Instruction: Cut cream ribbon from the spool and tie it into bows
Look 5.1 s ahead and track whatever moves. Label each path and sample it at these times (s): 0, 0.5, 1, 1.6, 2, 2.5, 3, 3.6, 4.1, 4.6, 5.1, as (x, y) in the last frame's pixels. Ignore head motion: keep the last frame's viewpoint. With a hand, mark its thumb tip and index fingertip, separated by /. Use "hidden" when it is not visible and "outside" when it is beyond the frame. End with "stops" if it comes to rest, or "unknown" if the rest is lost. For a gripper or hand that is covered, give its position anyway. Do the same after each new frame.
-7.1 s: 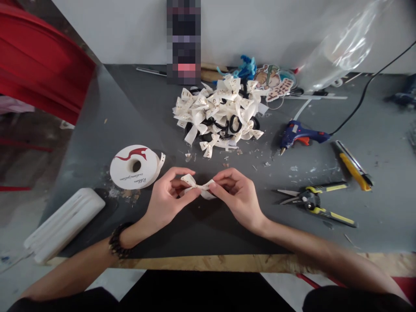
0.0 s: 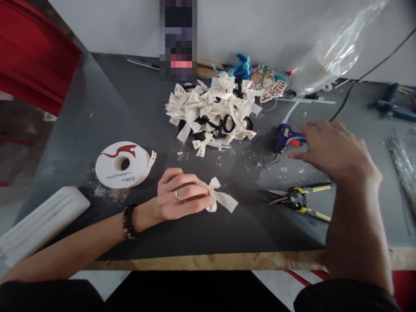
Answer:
cream ribbon bow: (215, 194) (215, 189) (212, 184) (209, 183) (204, 186) (205, 181) (204, 176) (210, 169) (208, 169) (204, 172) (222, 161)
left hand: (207, 190)/(210, 199) (206, 181)/(209, 188) (206, 182)/(206, 184) (202, 180)/(207, 184) (201, 181)/(203, 182) (198, 177)/(204, 180) (210, 184)/(205, 172) (202, 180)/(204, 187) (203, 177)/(202, 183) (203, 173)/(200, 175) (199, 169)/(199, 160)

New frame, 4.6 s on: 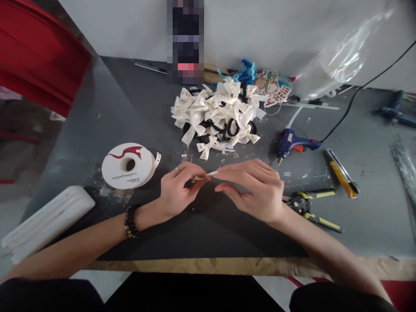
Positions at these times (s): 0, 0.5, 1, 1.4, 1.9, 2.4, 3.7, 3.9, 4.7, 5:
cream ribbon bow: (209, 175) (227, 165) (239, 153) stops
white ribbon spool: (128, 165) (128, 165) (128, 165) (128, 165) (130, 166) (175, 181) (175, 178) (176, 178) (170, 162) (170, 162)
left hand: (208, 176)/(205, 178) (204, 171)/(204, 162) (202, 168)/(205, 162) (199, 168)/(202, 163) (145, 180)/(140, 160) (182, 188)/(198, 179) (182, 189)/(195, 170) (183, 187)/(193, 169) (189, 201)/(200, 207) (188, 227)/(189, 221)
right hand: (219, 181)/(216, 177) (236, 162)/(236, 162) (247, 148)/(244, 150) (249, 144)/(246, 145) (252, 143)/(245, 142) (216, 188)/(208, 179) unknown

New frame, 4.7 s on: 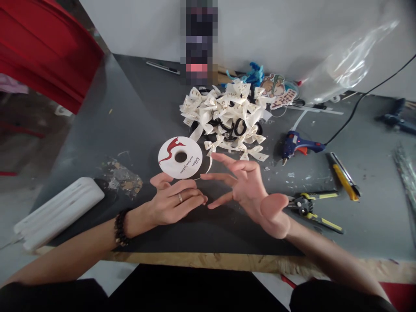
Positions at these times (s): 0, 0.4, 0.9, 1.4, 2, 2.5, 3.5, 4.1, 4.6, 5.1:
white ribbon spool: (180, 157) (180, 157) (180, 157) (180, 157) (181, 164) (171, 159) (166, 162) (161, 173) (157, 168) (157, 171)
printed cream ribbon strip: hidden hidden hidden hidden hidden (214, 173) (240, 175) (244, 182) (245, 180) (249, 184)
left hand: (197, 196)/(208, 202) (198, 219)/(197, 215) (177, 177)/(184, 177) (181, 188)/(185, 181) (185, 174)/(197, 160) (190, 172)/(195, 150) (170, 175)/(194, 169) (181, 185)/(187, 173) (184, 180)/(180, 185) (183, 183)/(179, 189)
right hand: (277, 203)/(230, 170) (228, 170)/(221, 162) unknown

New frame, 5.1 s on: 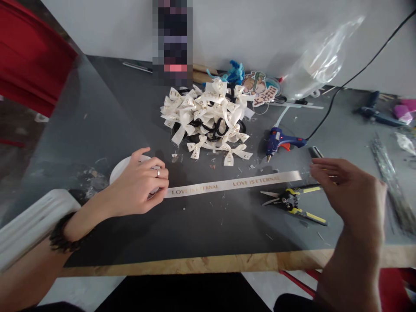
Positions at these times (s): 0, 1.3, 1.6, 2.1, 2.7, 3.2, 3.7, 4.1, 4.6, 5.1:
white ribbon spool: (135, 178) (138, 183) (137, 184) (137, 188) stops
yellow and black snips: (290, 200) (211, 251) (183, 246) (176, 233) (171, 228) (175, 227) (176, 226) (176, 228) stops
printed cream ribbon strip: (233, 184) (229, 183) (225, 182) (218, 182) (214, 184) (218, 183) (222, 182) (221, 182) stops
left hand: (165, 188)/(162, 194) (175, 185)/(173, 197) (174, 183)/(171, 198) (174, 188)/(170, 204) (172, 187)/(169, 204) (172, 187)/(176, 199) (172, 187)/(177, 199) (172, 188)/(174, 201) (172, 189)/(173, 202) (171, 193)/(169, 208)
right hand: (318, 168)/(318, 163) (212, 309)/(196, 249) (189, 280)/(181, 243) (176, 257)/(179, 229) (175, 250)/(176, 229) (180, 244)/(177, 231) (181, 243)/(177, 233) stops

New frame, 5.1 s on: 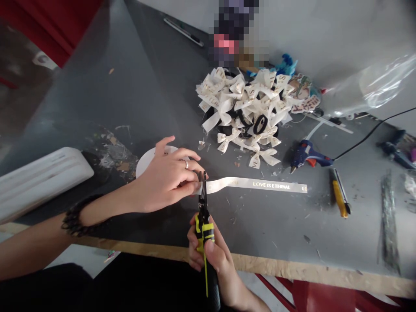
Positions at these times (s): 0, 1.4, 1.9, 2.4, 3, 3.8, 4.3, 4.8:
white ribbon spool: (160, 168) (160, 166) (161, 167) (161, 168) (160, 167) (161, 168) (155, 164) (139, 142)
yellow and black snips: (205, 222) (209, 220) (207, 224) (206, 225) (203, 226) (202, 225) (219, 227) (309, 234)
left hand: (199, 181)/(191, 196) (199, 185)/(185, 198) (196, 183)/(185, 197) (197, 184)/(185, 199) (193, 183)/(183, 200) (194, 185)/(182, 201) (188, 181)/(176, 192) unknown
right hand: (208, 238)/(192, 224) (210, 234)/(195, 228) (212, 244)/(192, 230) (213, 245)/(190, 230) (202, 246)/(188, 232) (200, 242)/(188, 231) (240, 260)/(195, 234) (300, 243)/(310, 219)

